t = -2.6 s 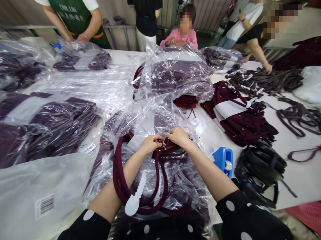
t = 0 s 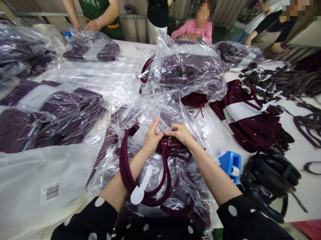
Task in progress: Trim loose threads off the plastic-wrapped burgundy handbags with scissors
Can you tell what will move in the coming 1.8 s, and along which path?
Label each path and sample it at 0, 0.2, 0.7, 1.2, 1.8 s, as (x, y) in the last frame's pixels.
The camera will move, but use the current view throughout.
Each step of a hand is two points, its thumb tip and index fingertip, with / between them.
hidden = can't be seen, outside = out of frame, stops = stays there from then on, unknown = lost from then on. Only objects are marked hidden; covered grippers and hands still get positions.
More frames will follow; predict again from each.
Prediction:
small dark thread scissors: (173, 128) (174, 127) (175, 124) (178, 124) (181, 122)
left hand: (164, 135)/(160, 119) (163, 132)/(162, 116) (167, 130)/(173, 119) (165, 129)/(166, 127) (175, 133)/(175, 132)
right hand: (165, 133)/(169, 133) (165, 132)/(169, 133) (167, 131)/(172, 131) (172, 130)/(175, 130) (174, 128)/(176, 128)

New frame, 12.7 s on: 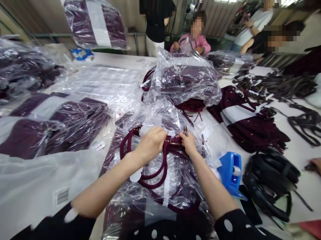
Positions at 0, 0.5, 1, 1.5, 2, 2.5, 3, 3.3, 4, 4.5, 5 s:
plastic-wrapped burgundy handbag: (155, 137) (158, 133) (159, 131) (159, 131) (158, 130) (161, 132) (158, 132) stops
small dark thread scissors: (186, 131) (182, 132) (179, 133) (175, 133) (187, 134) (233, 221) (176, 130) (181, 129) (183, 127) (183, 127) (176, 132)

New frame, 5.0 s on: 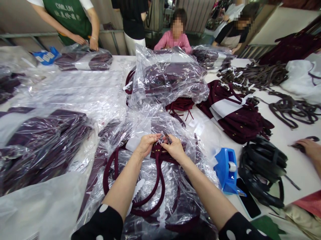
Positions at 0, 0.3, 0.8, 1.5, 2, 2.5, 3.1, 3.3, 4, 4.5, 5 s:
plastic-wrapped burgundy handbag: (147, 142) (148, 142) (147, 142) (148, 140) (149, 139) (148, 139) (149, 140) (150, 140) (150, 142) (153, 141) (156, 140)
small dark thread scissors: (167, 138) (163, 140) (170, 134) (171, 134) (170, 137) (172, 137) (173, 137) (174, 134) (174, 133) (179, 135) (220, 156)
white barcode tag: hidden hidden hidden (166, 137) (166, 134) (164, 137) (164, 139) (164, 139) (165, 141) (164, 136) (200, 161)
left hand: (159, 140)/(160, 136) (159, 139)/(159, 139) (164, 140)/(163, 139) (161, 137)/(166, 136) (164, 139)/(164, 134) (164, 141)/(165, 136) (158, 140)/(162, 136) (162, 141)/(163, 136) (162, 145)/(164, 147) unknown
right hand: (162, 143)/(162, 139) (161, 141)/(160, 139) (164, 137)/(167, 138) (170, 137)/(170, 136) (171, 138)/(170, 136) (171, 137)/(167, 135) (172, 140)/(168, 137) (172, 139)/(169, 137) (172, 137)/(169, 136) (174, 140)/(175, 130) (210, 159)/(210, 160)

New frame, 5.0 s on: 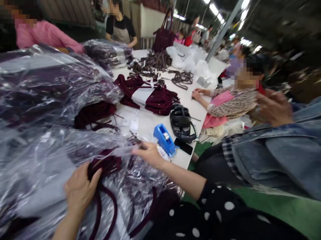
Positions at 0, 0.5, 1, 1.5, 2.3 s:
plastic-wrapped burgundy handbag: (73, 180) (72, 186) (70, 185) (69, 187) (69, 189)
small dark thread scissors: (140, 145) (182, 152) (175, 149) (175, 148) hidden
white barcode tag: (134, 159) (171, 153) (168, 155) (169, 155) (161, 154)
right hand: (132, 155)/(135, 154) (175, 154)/(179, 156) (172, 154)/(172, 154) (173, 153)/(173, 153) (167, 162)/(163, 160)

